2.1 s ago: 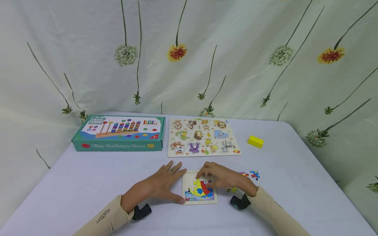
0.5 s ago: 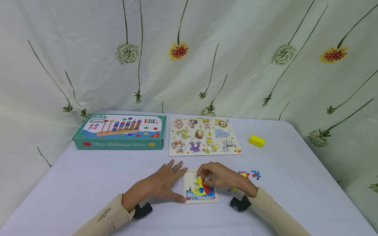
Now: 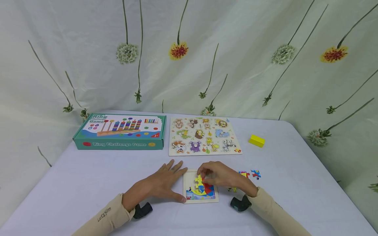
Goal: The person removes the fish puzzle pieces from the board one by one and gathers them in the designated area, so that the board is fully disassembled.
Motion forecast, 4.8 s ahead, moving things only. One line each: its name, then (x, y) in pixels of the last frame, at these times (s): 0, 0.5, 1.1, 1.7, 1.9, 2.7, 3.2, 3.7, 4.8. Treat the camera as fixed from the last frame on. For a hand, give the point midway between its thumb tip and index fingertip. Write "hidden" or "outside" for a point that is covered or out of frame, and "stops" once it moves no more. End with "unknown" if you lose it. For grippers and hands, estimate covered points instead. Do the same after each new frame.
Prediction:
yellow fish-body puzzle piece: (200, 183) (205, 180) (224, 176) (242, 180) (245, 183) (246, 186) (247, 188) (247, 188) hidden
right hand: (193, 179) (197, 175) (218, 174) (239, 178) (241, 181) (241, 182) (230, 173) (209, 173) (200, 185)

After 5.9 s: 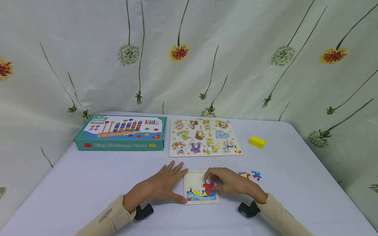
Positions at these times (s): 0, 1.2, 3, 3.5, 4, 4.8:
red and blue puzzle piece: (209, 185) (208, 181) (243, 179) (256, 182) (260, 186) (259, 187)
right hand: (201, 186) (199, 181) (238, 179) (252, 181) (255, 185) (254, 186)

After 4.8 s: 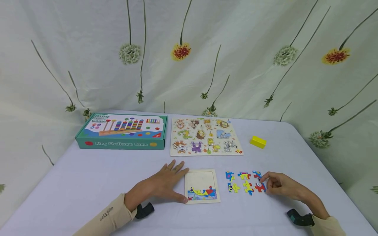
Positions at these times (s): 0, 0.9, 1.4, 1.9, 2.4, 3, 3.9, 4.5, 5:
right hand: (255, 186) (226, 178) (203, 178) (193, 184) (189, 190) stops

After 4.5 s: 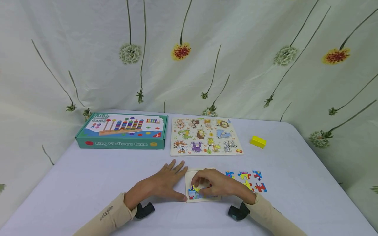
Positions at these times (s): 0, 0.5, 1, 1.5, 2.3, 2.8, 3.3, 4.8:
light blue corner puzzle piece with pink spot: (194, 193) (193, 195) (194, 191) (205, 189) (225, 190) (230, 193) (235, 198) (237, 201)
right hand: (188, 189) (188, 191) (189, 187) (200, 184) (220, 185) (225, 188) (229, 192) (230, 197)

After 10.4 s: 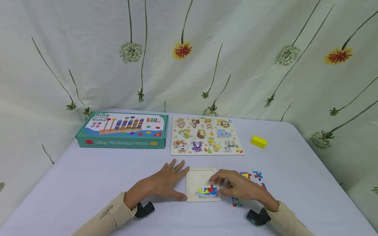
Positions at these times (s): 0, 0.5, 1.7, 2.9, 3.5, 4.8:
right hand: (205, 187) (201, 188) stops

